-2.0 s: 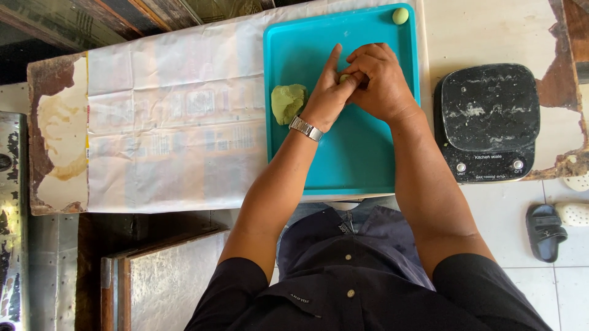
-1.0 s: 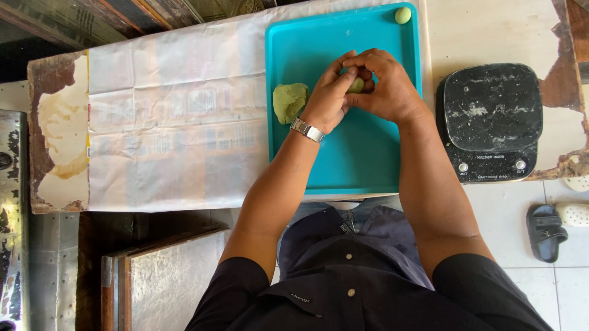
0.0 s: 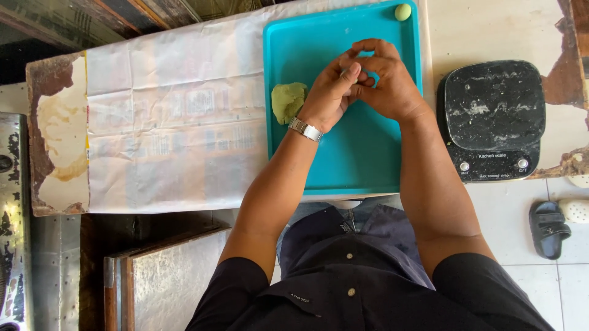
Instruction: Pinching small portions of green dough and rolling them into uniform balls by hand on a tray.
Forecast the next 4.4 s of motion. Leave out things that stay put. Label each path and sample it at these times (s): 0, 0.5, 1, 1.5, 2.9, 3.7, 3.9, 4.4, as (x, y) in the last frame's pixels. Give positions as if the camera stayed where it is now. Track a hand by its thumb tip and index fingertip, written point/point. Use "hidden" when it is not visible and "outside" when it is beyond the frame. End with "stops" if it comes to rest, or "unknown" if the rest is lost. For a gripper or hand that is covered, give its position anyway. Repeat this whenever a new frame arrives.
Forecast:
left hand: (356, 64)/(365, 54) (365, 76)/(354, 44) (361, 71)/(358, 45) (365, 72)/(361, 44) (360, 69)/(354, 42) (357, 65)/(350, 42) (351, 63)/(345, 42) (353, 63)/(359, 45)

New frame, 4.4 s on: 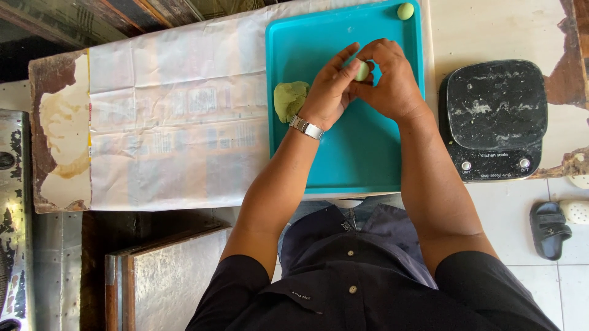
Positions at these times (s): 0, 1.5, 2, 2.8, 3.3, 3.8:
small green dough ball: (361, 71) (363, 70) (357, 59) (360, 57) (358, 53) (361, 58)
left hand: (355, 62)/(362, 44) (366, 70)/(361, 43) (353, 59)/(361, 59) (353, 57)/(358, 46) (351, 56)/(351, 52) (354, 59)/(359, 51)
right hand: (351, 79)/(357, 62) (358, 79)/(362, 62) (358, 68)/(354, 49) (360, 63)/(364, 48) (358, 61)/(359, 46) (365, 61)/(367, 50)

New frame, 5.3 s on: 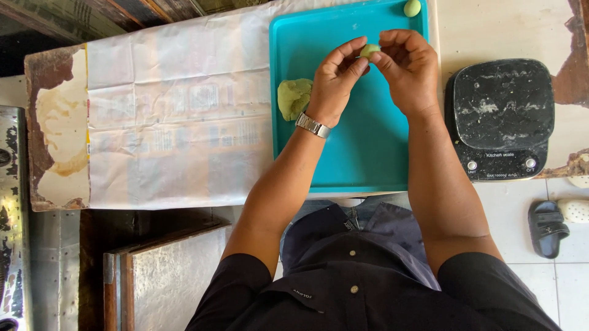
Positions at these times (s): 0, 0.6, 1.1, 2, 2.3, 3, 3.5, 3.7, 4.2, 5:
small green dough ball: (370, 51) (367, 51) (364, 52) (366, 64) (367, 66) (371, 66) (367, 61) (364, 60) (364, 60) (364, 66)
left hand: (365, 61)/(365, 40) (361, 55)/(361, 44) (353, 53)/(358, 49) (359, 57)/(371, 47) (361, 58)/(374, 49) (362, 59)/(366, 45) (358, 54)/(365, 53) (360, 57)/(365, 47) (357, 56)/(360, 40) (357, 56)/(368, 46)
right hand: (373, 53)/(381, 39) (370, 60)/(368, 40) (370, 55)/(369, 33) (355, 73)/(359, 49) (355, 74)/(364, 53) (360, 70)/(371, 56) (360, 69)/(368, 51) (357, 70)/(365, 45) (356, 68)/(363, 41) (349, 74)/(361, 48)

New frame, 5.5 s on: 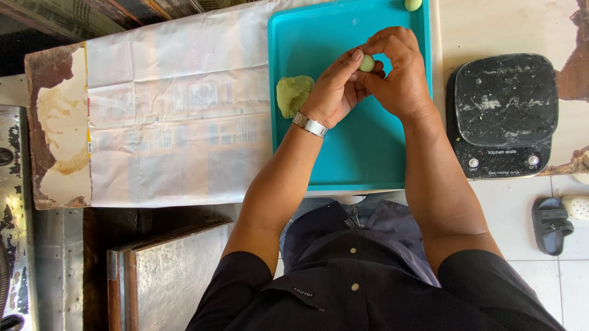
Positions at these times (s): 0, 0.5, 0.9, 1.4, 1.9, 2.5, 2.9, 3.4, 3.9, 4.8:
small green dough ball: (366, 63) (366, 59) (370, 58) (366, 57) (366, 57) (363, 59) (365, 52) (365, 47) stops
left hand: (355, 52)/(373, 57) (356, 55)/(365, 40) (360, 57)/(370, 44) (359, 55)/(369, 42) (357, 53)/(369, 44) (356, 52)/(370, 43) (355, 55)/(358, 36) (358, 54)/(359, 47) (358, 53)/(361, 39) (363, 56)/(364, 32)
right hand: (349, 71)/(362, 50) (361, 65)/(360, 43) (360, 65)/(362, 45) (359, 63)/(358, 42) (360, 61)/(357, 42) (354, 66)/(358, 45) (360, 60)/(363, 37) (365, 58)/(365, 36) (365, 56)/(374, 35) (372, 53)/(374, 37)

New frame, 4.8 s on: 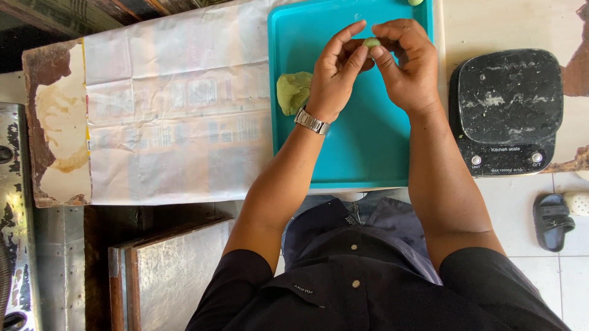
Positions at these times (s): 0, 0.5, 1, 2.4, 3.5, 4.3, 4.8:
left hand: (365, 51)/(366, 26) (367, 52)/(368, 26) (367, 51)/(364, 36) (362, 49)/(363, 30) (355, 46)/(359, 45) (353, 45)/(355, 46) (350, 43)/(365, 45)
right hand: (374, 48)/(377, 32) (375, 49)/(378, 35) (369, 51)/(379, 36) (373, 48)/(376, 33) (359, 58)/(363, 32) (362, 54)/(363, 31) (362, 57)/(360, 37)

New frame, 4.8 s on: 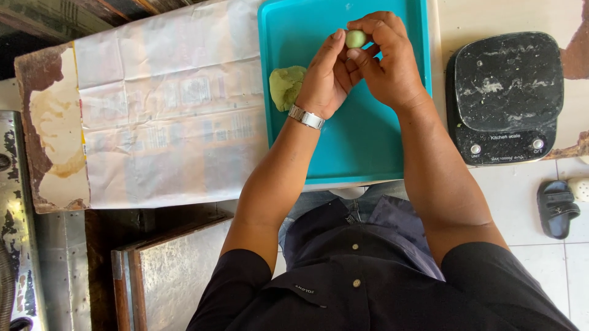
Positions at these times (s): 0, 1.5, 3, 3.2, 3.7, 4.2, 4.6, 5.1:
small green dough ball: (355, 39) (355, 42) (354, 41) (400, 2) (541, 71) (525, 81) (506, 56) outside
left hand: (340, 34)/(356, 36) (346, 36)/(355, 31) (338, 34)/(346, 36) (363, 47)/(366, 50) (383, 67)/(383, 61) (383, 71)/(382, 63) (384, 72)/(383, 64) (385, 75)/(384, 66)
right hand: (354, 48)/(350, 27) (347, 47)/(349, 29) (350, 46)/(349, 28) (394, 9)/outside (533, 76)/(554, 57) (557, 102)/(560, 91) (492, 62)/(510, 47) outside

